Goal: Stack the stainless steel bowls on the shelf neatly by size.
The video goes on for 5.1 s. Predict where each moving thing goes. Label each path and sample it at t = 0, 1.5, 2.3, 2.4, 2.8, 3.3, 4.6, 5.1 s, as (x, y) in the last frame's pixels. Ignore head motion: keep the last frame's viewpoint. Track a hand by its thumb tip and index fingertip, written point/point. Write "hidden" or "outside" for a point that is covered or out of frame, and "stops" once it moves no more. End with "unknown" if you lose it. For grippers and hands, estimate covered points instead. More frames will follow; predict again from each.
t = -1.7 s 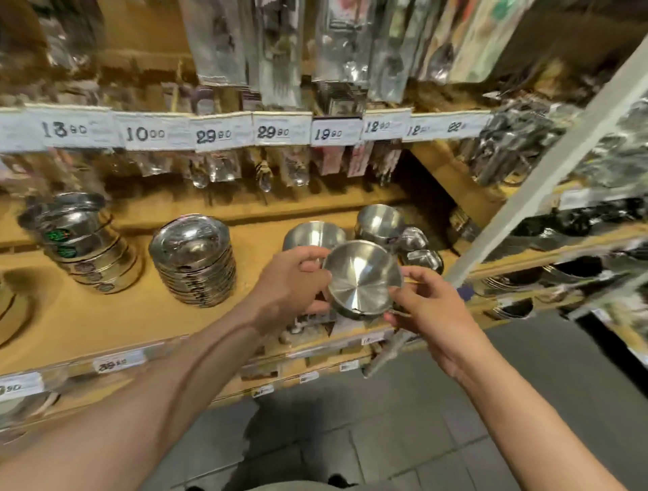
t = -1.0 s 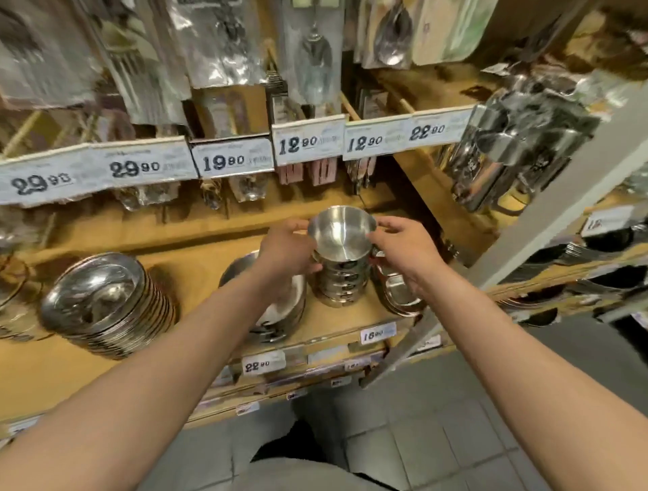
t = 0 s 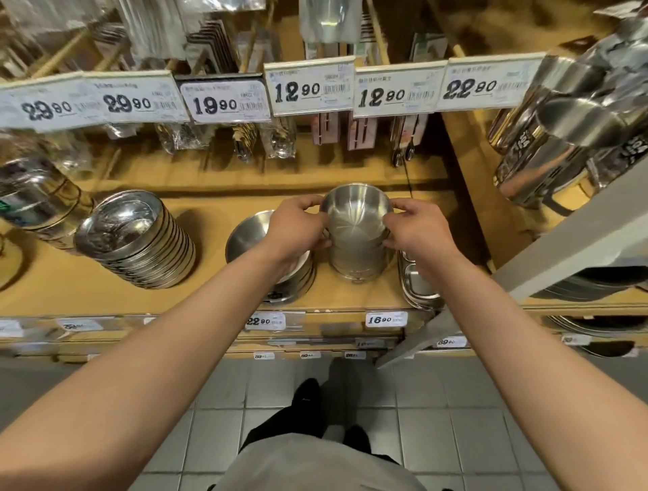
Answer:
tall stack of polished steel bowls with stickers: (43, 205) (43, 205) (43, 205) (43, 205) (43, 205) (47, 205) (22, 234) (25, 237)
left hand: (326, 220)/(334, 206) (157, 286)/(169, 284) outside outside outside (9, 195)/(30, 212) outside/(0, 220) outside
right hand: (383, 212)/(385, 199) (322, 254)/(311, 271) (41, 303)/(40, 308) (44, 296)/(36, 301) (48, 252)/(75, 233) (71, 194)/(32, 195) (36, 212)/(17, 216) (13, 219)/outside

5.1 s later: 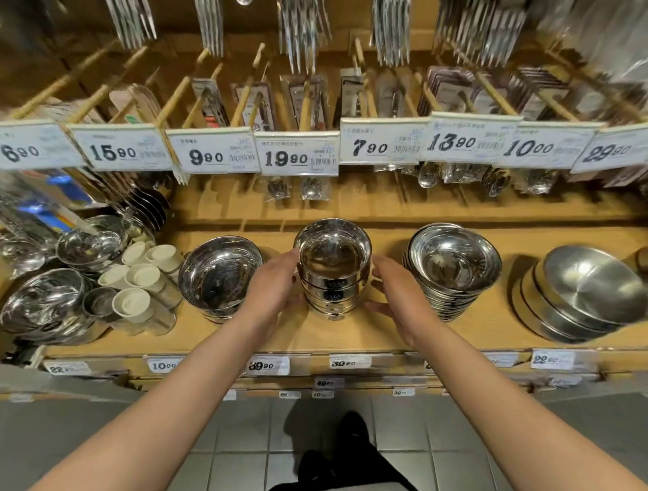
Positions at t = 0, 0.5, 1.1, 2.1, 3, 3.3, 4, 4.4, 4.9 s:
stack of wide brushed steel bowls: (579, 294) (579, 294) (579, 294) (566, 291) (570, 296) stops
left hand: (298, 247)/(311, 253) (315, 310)/(323, 316) (438, 314)/(445, 314) (574, 294)/(548, 279) (557, 269)/(575, 283) (552, 286)/(558, 292) (393, 339)/(398, 332) (390, 321)/(398, 313) (424, 270)/(438, 255)
right hand: (370, 252)/(356, 258) (467, 326)/(453, 325) (585, 357)/(561, 354) (620, 307)/(610, 288) (624, 285)/(602, 289) (642, 294)/(618, 298) (610, 328)/(598, 313) (488, 325)/(479, 309) (496, 274)/(476, 263)

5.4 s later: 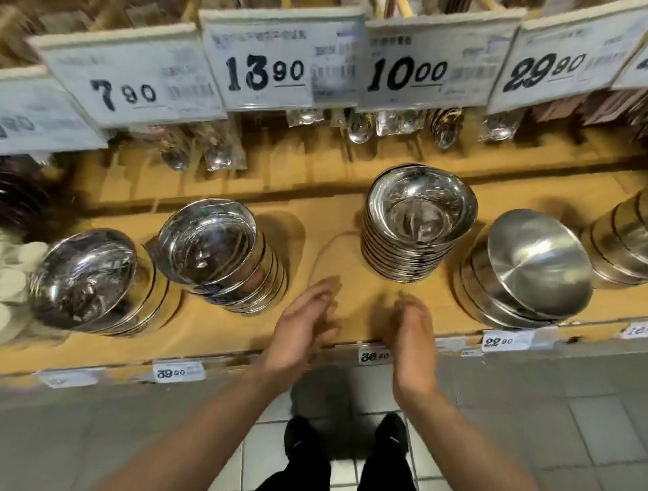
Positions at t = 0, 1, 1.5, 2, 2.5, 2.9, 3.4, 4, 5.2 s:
tall stack of polished steel bowls with stickers: (223, 256) (290, 233) (316, 226) (305, 231) stops
stack of three large polished steel bowls: (101, 283) (101, 283) (101, 283) (101, 283) (101, 283) (114, 279) (121, 263) (126, 260) (134, 255)
left hand: (325, 299)/(336, 286) (255, 250)/(272, 247) (275, 241)/(297, 237) (166, 341)/(186, 329) (20, 309)/(53, 297) (38, 293)/(58, 292) (41, 276)/(66, 276) (41, 274)/(61, 275) (35, 269)/(58, 270)
right hand: (405, 301)/(394, 288) (329, 256)/(322, 249) (354, 254)/(349, 248) (262, 301)/(256, 297) (107, 275)/(111, 262) (122, 277)/(122, 269) (120, 251)/(113, 250) (129, 248)/(109, 251) (125, 253)/(106, 255)

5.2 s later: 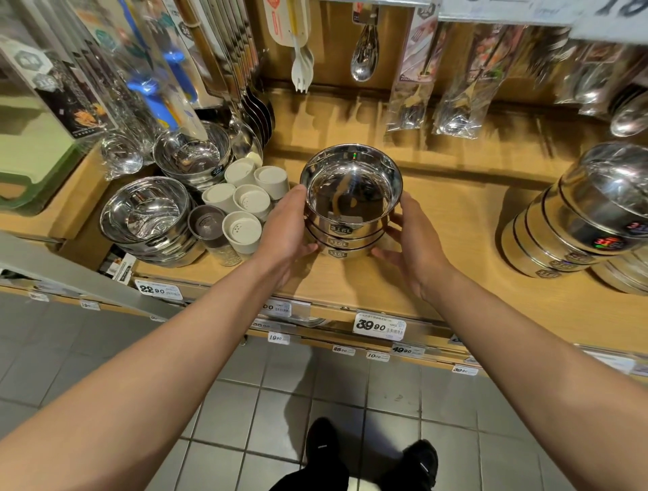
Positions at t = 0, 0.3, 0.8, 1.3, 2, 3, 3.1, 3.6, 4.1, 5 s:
stack of three large polished steel bowls: (350, 198) (330, 207) stops
left hand: (306, 186)/(329, 192) (309, 217)/(314, 227) (618, 294)/(619, 300) outside outside outside outside outside outside outside
right hand: (396, 191)/(377, 189) (442, 241)/(429, 241) outside outside outside outside outside outside outside outside

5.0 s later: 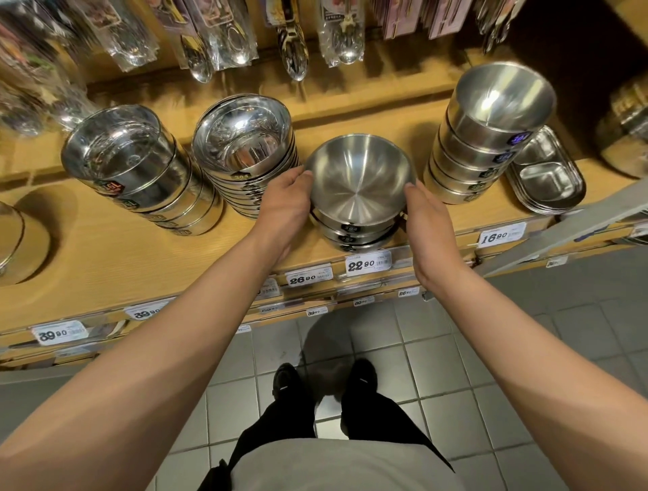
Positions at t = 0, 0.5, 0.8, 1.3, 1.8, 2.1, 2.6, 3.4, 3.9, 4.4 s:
stack of wide brushed steel bowls: (359, 189) (362, 190) (362, 190) (362, 197) (352, 220) (250, 265) (49, 259) (79, 235) stops
left hand: (309, 175)/(327, 174) (312, 183)/(323, 182) (310, 181)/(324, 177) (298, 188)/(321, 192) (288, 215)/(315, 216) (175, 269)/(210, 271) outside/(12, 265) (8, 281)/(29, 269) (108, 251)/(125, 253) (261, 205)/(273, 213)
right hand: (405, 191)/(394, 173) (413, 191)/(405, 170) (411, 192)/(410, 177) (418, 186)/(392, 193) (409, 204)/(382, 206) (295, 240)/(266, 248) (61, 230)/(38, 241) (140, 233)/(122, 237) (367, 257)/(343, 256) (552, 257)/(517, 248)

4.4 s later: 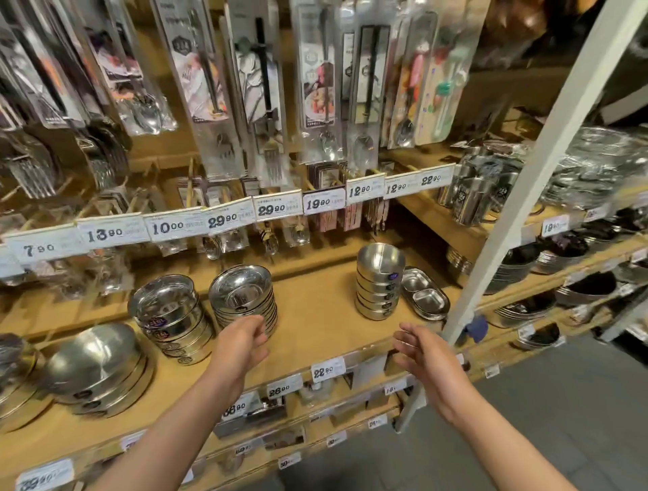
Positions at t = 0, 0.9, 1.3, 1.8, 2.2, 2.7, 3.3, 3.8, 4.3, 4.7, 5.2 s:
small brushed steel bowl: (381, 263) (381, 263) (381, 263) (380, 264) (353, 272) (309, 300) (245, 334) (196, 340) (203, 333) stops
stack of small brushed steel bowls: (379, 282) (379, 282) (380, 277) (379, 279) (354, 285) (311, 313) (249, 346) (201, 354) (207, 346) (207, 345) (212, 347)
left hand: (260, 319)/(267, 323) (321, 284)/(331, 284) (348, 266)/(361, 269) (357, 263)/(368, 271) (326, 274)/(341, 277) (280, 301)/(297, 306) (207, 338)/(228, 337) (158, 346)/(188, 347) (167, 332)/(197, 341) (166, 331)/(197, 340) (160, 349)/(187, 351)
right hand: (410, 326)/(397, 326) (425, 285)/(417, 287) (410, 260)/(399, 267) (399, 259)/(385, 266) (371, 269)/(358, 270) (329, 295)/(318, 300) (271, 330)/(258, 333) (223, 330)/(209, 331) (231, 323)/(218, 325) (230, 322)/(218, 325) (253, 321)/(248, 329)

